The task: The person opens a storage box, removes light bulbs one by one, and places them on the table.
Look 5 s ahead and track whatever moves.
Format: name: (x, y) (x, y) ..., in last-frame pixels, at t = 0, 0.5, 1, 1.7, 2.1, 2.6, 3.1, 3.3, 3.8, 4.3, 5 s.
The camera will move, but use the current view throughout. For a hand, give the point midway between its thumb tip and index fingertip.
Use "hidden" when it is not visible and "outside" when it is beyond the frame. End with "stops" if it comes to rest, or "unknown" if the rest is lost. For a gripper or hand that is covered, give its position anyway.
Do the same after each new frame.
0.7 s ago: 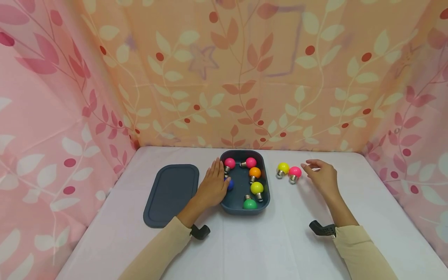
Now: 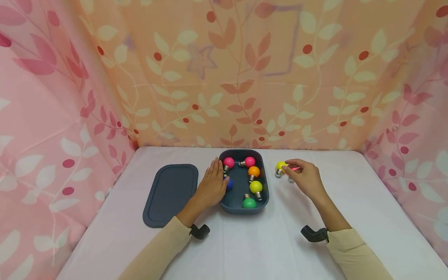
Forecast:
blue light bulb: (230, 184) (230, 184) (230, 184) (230, 184) (230, 183) (231, 184) (231, 182) (231, 178) (244, 171) (260, 170) (284, 169)
right hand: (285, 165) (263, 172) (244, 176) (231, 181) (227, 184) (226, 185) (227, 183) (230, 180) (244, 174) (259, 173) (284, 172)

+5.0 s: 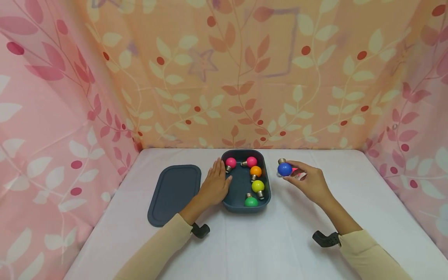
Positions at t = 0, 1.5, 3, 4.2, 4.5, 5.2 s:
blue light bulb: (284, 168) (309, 170) (305, 176) stops
right hand: (285, 171) (312, 172) (306, 178) (317, 168) (314, 166) (292, 168)

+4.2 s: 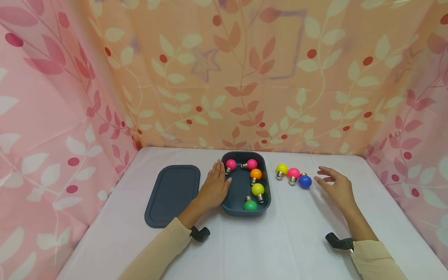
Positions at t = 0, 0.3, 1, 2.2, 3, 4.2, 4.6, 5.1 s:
pink light bulb: (230, 166) (230, 166) (230, 166) (230, 166) (230, 166) (229, 166) (233, 164) (242, 158)
right hand: (318, 172) (316, 171) (293, 172) (240, 161) (233, 162) (229, 166) (232, 162) (239, 157)

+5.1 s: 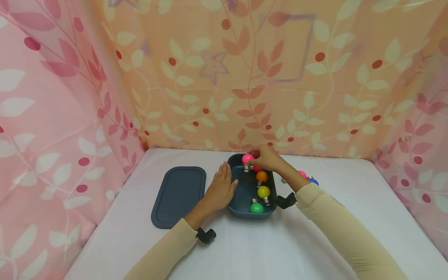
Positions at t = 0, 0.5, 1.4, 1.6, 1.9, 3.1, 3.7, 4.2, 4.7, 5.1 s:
pink light bulb: (248, 160) (259, 159) (280, 166) (286, 168) (297, 170) (319, 172) (327, 175) (327, 179) (325, 181) (323, 181)
right hand: (245, 159) (258, 156) (280, 164) (287, 166) (298, 167) (322, 169) (330, 173) (331, 177) (328, 178) (327, 178)

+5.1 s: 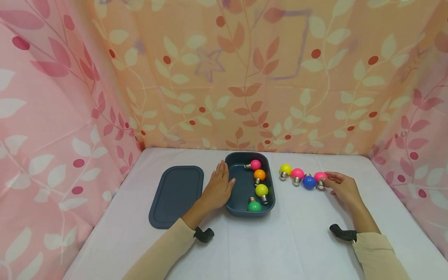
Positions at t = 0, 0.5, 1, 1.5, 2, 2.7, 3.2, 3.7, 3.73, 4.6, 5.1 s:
right hand: (324, 176) (324, 175) (330, 169) (326, 163) (312, 165) (293, 172) (283, 179) (270, 190) (270, 190) (252, 203) (253, 208)

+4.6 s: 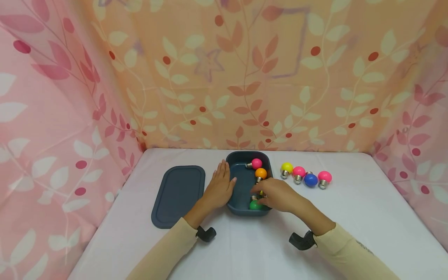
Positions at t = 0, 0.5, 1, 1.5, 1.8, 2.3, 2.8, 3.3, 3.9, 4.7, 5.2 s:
green light bulb: (255, 205) (253, 205) (249, 204) (247, 193) (256, 185) (279, 179) (292, 179) (288, 185) (285, 184) stops
right hand: (253, 202) (255, 207) (250, 207) (248, 196) (256, 188) (280, 180) (294, 183) (290, 187) stops

